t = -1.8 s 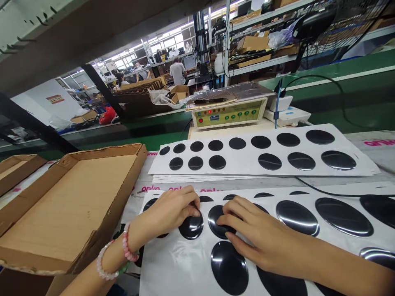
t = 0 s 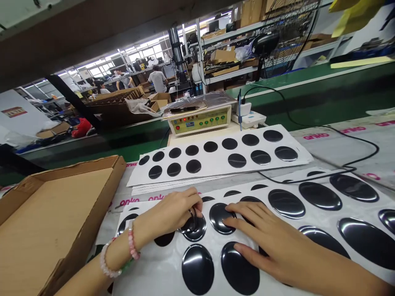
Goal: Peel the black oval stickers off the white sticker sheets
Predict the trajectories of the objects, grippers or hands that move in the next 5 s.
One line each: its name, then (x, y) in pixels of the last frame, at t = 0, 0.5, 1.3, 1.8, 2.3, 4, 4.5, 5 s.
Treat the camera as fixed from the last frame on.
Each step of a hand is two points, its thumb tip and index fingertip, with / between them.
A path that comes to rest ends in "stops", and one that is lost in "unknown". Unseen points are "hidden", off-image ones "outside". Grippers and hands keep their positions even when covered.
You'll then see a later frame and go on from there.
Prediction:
bunch of black sticker edge rings: (192, 224) (191, 231) (193, 284) (190, 248) (183, 256) hidden hidden (163, 264)
left hand: (182, 209)/(199, 214) (186, 215)/(202, 215) (178, 278)/(207, 272) (169, 239)/(195, 244) (182, 238)/(197, 244) unknown
right hand: (239, 243)/(226, 226) (235, 243)/(221, 220) (237, 230)/(227, 218) (257, 238)/(245, 218) (254, 238)/(244, 217) (195, 260)/(183, 245) (180, 144)/(174, 138) (231, 210)/(219, 195)

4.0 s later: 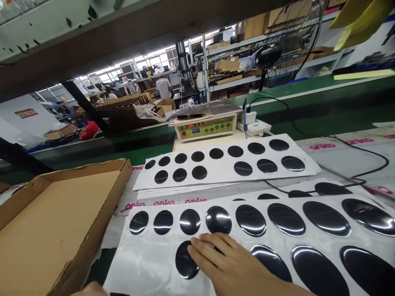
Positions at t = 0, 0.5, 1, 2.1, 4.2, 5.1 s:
bunch of black sticker edge rings: hidden hidden (174, 270) (217, 227) (176, 264) (246, 220)
right hand: (203, 270)/(190, 253) (186, 150)/(181, 143) (241, 219)/(228, 203) (263, 245)/(249, 222) (279, 235)/(265, 215) (292, 235)/(279, 220)

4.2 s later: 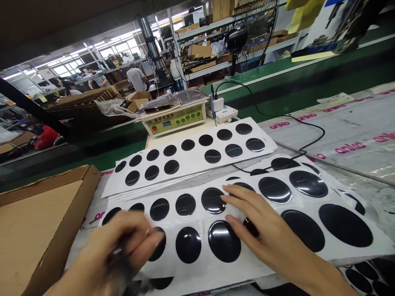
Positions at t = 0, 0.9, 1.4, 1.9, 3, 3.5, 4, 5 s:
bunch of black sticker edge rings: (127, 271) (213, 204) (204, 212) (191, 261) (194, 250) (200, 250) (177, 233) (233, 194)
left hand: (147, 229)/(148, 229) (205, 191)/(225, 191) (194, 203)/(210, 205) (188, 230)/(208, 219) (180, 235)/(213, 228) (189, 246)/(206, 242) (168, 225)/(170, 222) (220, 181)/(240, 185)
right hand: (235, 213)/(224, 198) (249, 209)/(238, 198) (245, 210)/(236, 199) (255, 211)/(243, 201) (263, 217)/(254, 208) (265, 218)/(255, 209) (275, 211)/(262, 201) (279, 196)/(264, 193)

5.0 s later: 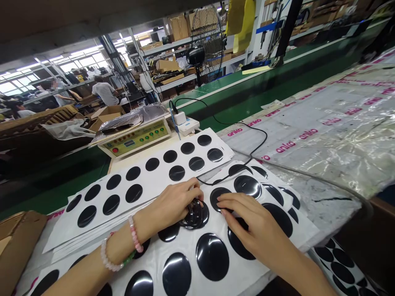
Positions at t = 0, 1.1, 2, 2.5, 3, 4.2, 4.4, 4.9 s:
bunch of black sticker edge rings: (194, 213) (189, 217) (135, 260) (189, 286) (191, 286) (211, 220) (213, 213) (214, 210)
left hand: (182, 201)/(201, 201) (178, 209)/(197, 214) (138, 259)/(139, 258) (176, 259)/(213, 240) (174, 260)/(214, 245) unknown
right hand: (229, 209)/(217, 208) (221, 218)/(209, 215) (218, 218)/(209, 216) (240, 230)/(230, 214) (242, 232)/(230, 219) (251, 223)/(240, 210) (251, 212)/(240, 202) (250, 212)/(239, 203)

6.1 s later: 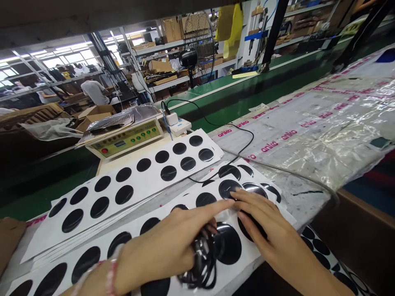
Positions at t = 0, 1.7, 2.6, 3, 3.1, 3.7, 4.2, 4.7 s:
bunch of black sticker edge rings: (201, 260) hidden (216, 256) (215, 256) (215, 256) (222, 259) stops
thin black sticker edge ring: hidden hidden (258, 236) (276, 224) (282, 220) (243, 208) stops
right hand: (242, 214)/(230, 205) (250, 225)/(231, 222) (271, 230)/(267, 238) unknown

